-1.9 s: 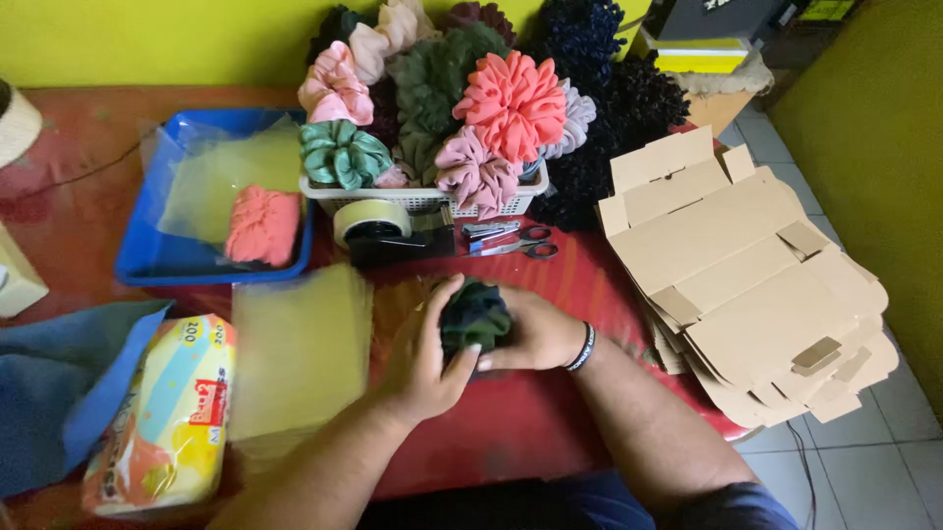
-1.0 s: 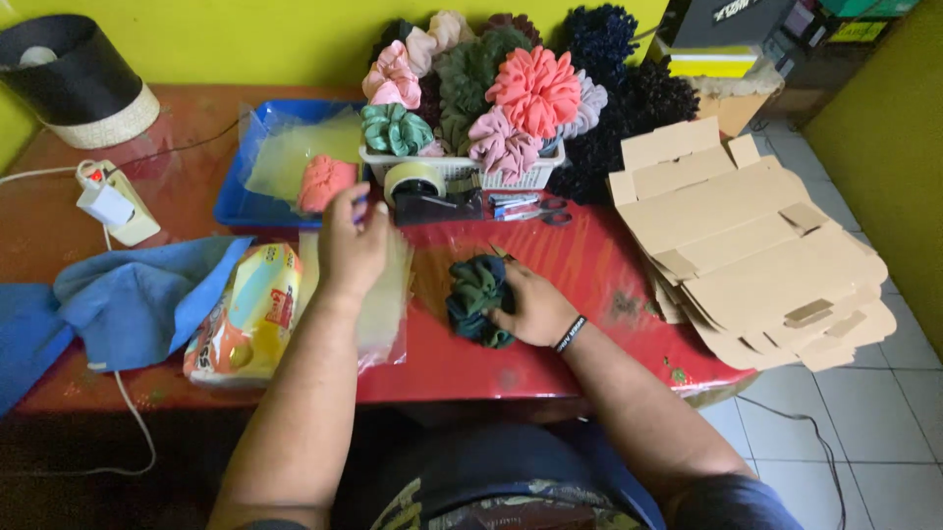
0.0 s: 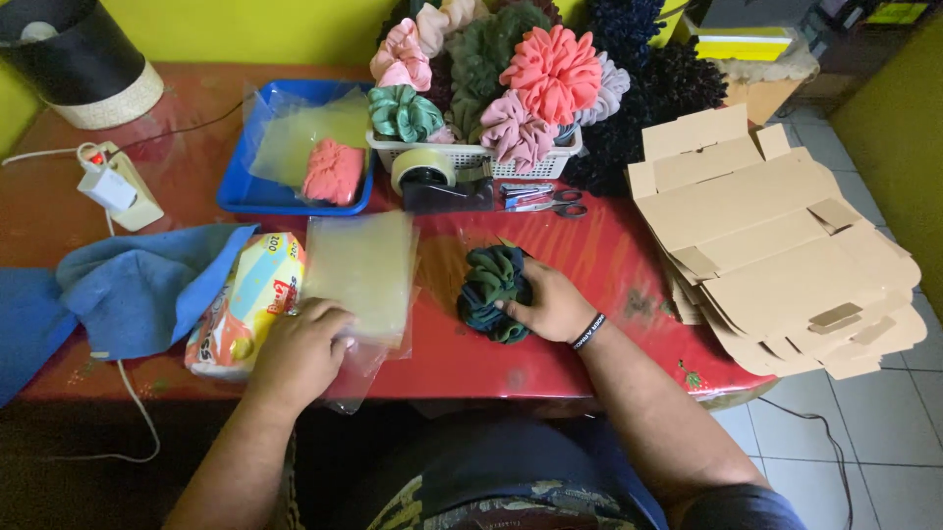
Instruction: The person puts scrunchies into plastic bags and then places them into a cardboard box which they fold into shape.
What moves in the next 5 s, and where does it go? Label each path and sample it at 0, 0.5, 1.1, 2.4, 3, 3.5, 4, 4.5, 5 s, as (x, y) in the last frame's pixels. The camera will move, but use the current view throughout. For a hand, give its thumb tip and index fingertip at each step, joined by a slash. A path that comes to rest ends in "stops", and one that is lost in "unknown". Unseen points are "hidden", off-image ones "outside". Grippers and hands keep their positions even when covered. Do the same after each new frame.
dark green scrunchie: (495, 293) (519, 294) (550, 302) (507, 322) (555, 370) (546, 365) (539, 332) (535, 346) (534, 355)
clear plastic bag: (354, 294) (370, 287) (502, 292) (437, 266) (494, 292) (487, 283) (516, 286) (524, 318) (531, 351)
left hand: (346, 344)/(352, 326) (318, 295)/(317, 287) (499, 357)/(494, 354) (424, 286)/(425, 283) (516, 323)/(524, 310) (544, 361)/(556, 335) (532, 368)/(535, 323) (545, 379)/(538, 336) (532, 402)/(522, 322)
right hand: (497, 308)/(499, 275) (526, 299)/(522, 276) (501, 363)/(504, 338) (518, 342)/(516, 310) (563, 374)/(541, 327) (558, 386)/(541, 331) (563, 359)/(556, 330) (555, 329)/(571, 344) (566, 349)/(573, 374)

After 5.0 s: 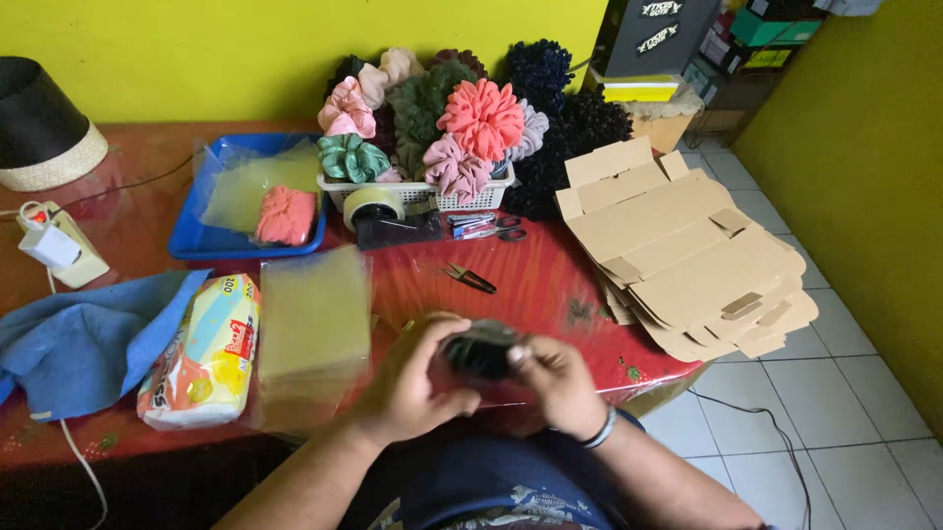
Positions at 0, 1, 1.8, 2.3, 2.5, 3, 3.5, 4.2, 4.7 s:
dark green scrunchie: (479, 355) (466, 404) (469, 410) (505, 430) (500, 434) (474, 395) (466, 407) (472, 411) (470, 401)
clear plastic bag: (479, 355) (469, 401) (473, 397) (502, 412) (500, 417) (476, 380) (471, 390) stops
left hand: (481, 397)/(466, 326) (465, 424)/(469, 384) (463, 412)/(471, 377) (436, 478)/(468, 405) (499, 463)/(508, 402) (477, 431)/(482, 384) (450, 394)/(453, 380) (455, 396)/(458, 376) (431, 374)/(441, 361)
right hand: (512, 352)/(521, 375) (480, 465)/(441, 437) (525, 404)/(522, 386) (553, 384)/(552, 382) (542, 401)/(542, 397) (505, 413)/(508, 336) (497, 381)/(499, 374) (492, 379)/(491, 373) (514, 361)/(509, 362)

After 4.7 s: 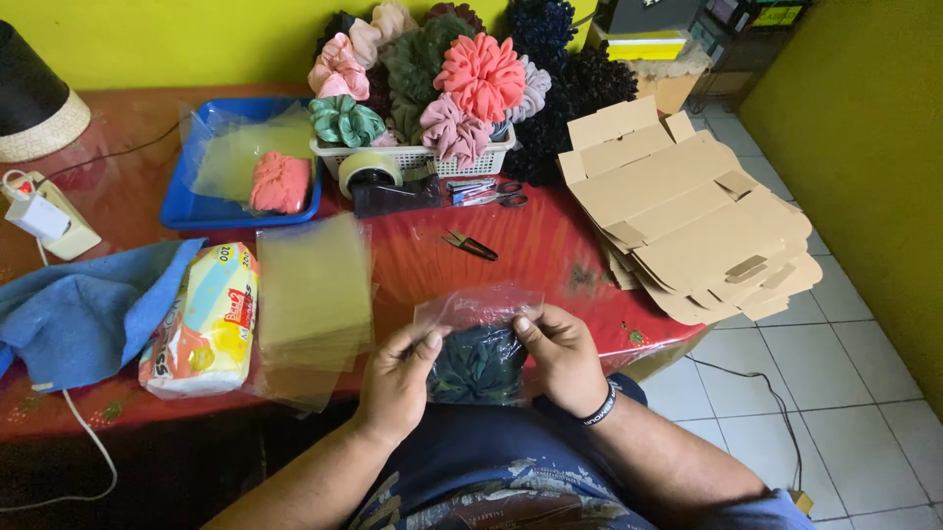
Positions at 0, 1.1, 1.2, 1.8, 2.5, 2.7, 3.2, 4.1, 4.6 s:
dark green scrunchie: (476, 364) (479, 396) (478, 410) (474, 413) (481, 361) (378, 256) (198, 165) (235, 183) (220, 181)
clear plastic bag: (476, 349) (479, 388) (478, 401) (474, 409) (481, 361) (381, 254) (198, 163) (234, 183) (219, 181)
left hand: (436, 337)/(446, 325) (446, 357)/(463, 345) (439, 372)/(454, 371) (457, 433)/(454, 392) (471, 380)/(459, 356) (379, 272)/(358, 262) (197, 154)/(180, 160) (241, 166)/(211, 171) (366, 179)/(360, 139)
right hand: (519, 324)/(514, 326) (503, 342)/(489, 342) (511, 355)/(494, 370) (503, 445)/(484, 388) (504, 350)/(487, 339) (532, 291)/(531, 286) (528, 299)/(523, 292) stops

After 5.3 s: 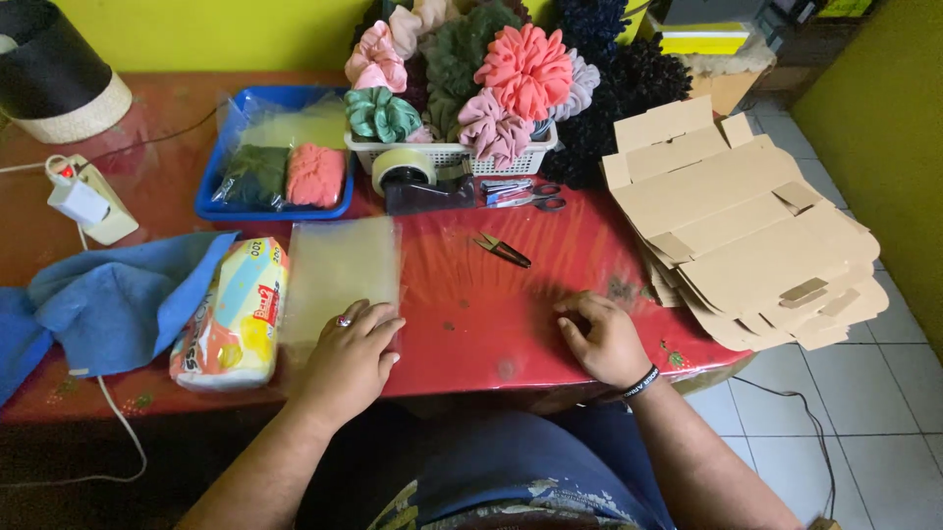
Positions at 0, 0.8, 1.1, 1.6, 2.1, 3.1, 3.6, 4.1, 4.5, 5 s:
flat cardboard box blank: (741, 225) (741, 225) (741, 225) (741, 225) (741, 225) (741, 225) (739, 220) (737, 218) (777, 142) (530, 333)
left hand: (394, 357)/(401, 325) (346, 339)/(360, 316) (318, 320)/(338, 308) (359, 353)/(364, 308) (366, 318)/(362, 299) (394, 328)/(392, 308) (385, 325)/(393, 314) (372, 324)/(383, 321) (407, 322)/(420, 300) (448, 318)/(446, 262)
right hand: (560, 320)/(557, 309) (563, 318)/(558, 309) (563, 317)/(560, 310) (560, 320)/(556, 311) (525, 305)/(526, 285) (359, 271)/(363, 263) (650, 267)/(656, 280) (702, 254)/(707, 250) (872, 171)/(882, 200) (540, 372)/(531, 313)

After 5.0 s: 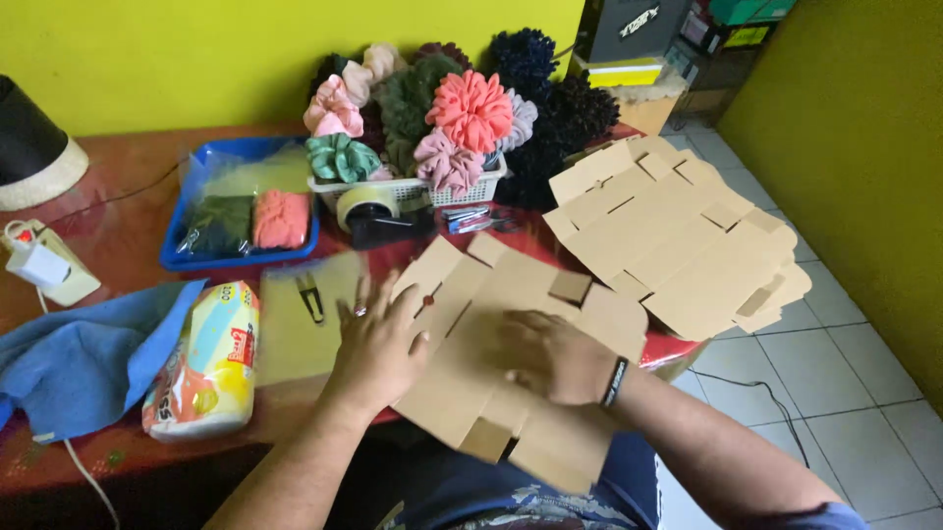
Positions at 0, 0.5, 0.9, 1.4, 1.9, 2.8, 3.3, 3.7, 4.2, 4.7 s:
flat cardboard box blank: (504, 346) (510, 333) (509, 332) (513, 330) (481, 349) (485, 372) stops
left hand: (424, 338)/(417, 286) (472, 348)/(453, 309) (483, 371)/(475, 328) (463, 373)/(461, 327) (471, 374)/(458, 324) (451, 338)/(448, 297) (452, 333)/(445, 289) (430, 299)/(411, 256) (419, 263)/(418, 257) (449, 340)/(433, 297)
right hand: (515, 378)/(501, 325) (515, 363)/(511, 318) (541, 359)/(533, 319) (622, 391)/(580, 344) (521, 466)/(504, 407) (514, 341)/(526, 303) (492, 329)/(489, 278) (509, 274)/(512, 250) (517, 246)/(501, 241) (505, 333)/(508, 278)

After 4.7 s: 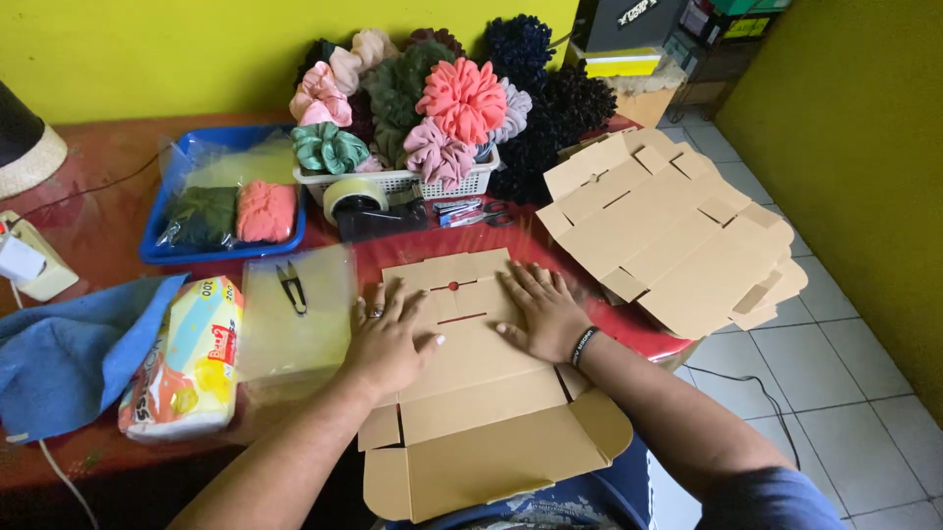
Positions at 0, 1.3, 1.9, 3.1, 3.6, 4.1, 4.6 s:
flat cardboard box blank: (474, 368) (477, 358) (474, 357) (476, 357) (477, 354) stops
left hand: (440, 337)/(424, 294) (441, 369)/(423, 319) (443, 355)/(423, 306) (474, 313)/(454, 272) (472, 312)/(448, 268) (472, 312)/(448, 267) (505, 299)/(494, 260)
right hand: (497, 331)/(501, 274) (513, 356)/(508, 297) (512, 357)/(508, 297) (481, 315)/(482, 263) (481, 313)/(482, 257) (512, 331)/(514, 273) (517, 334)/(522, 278)

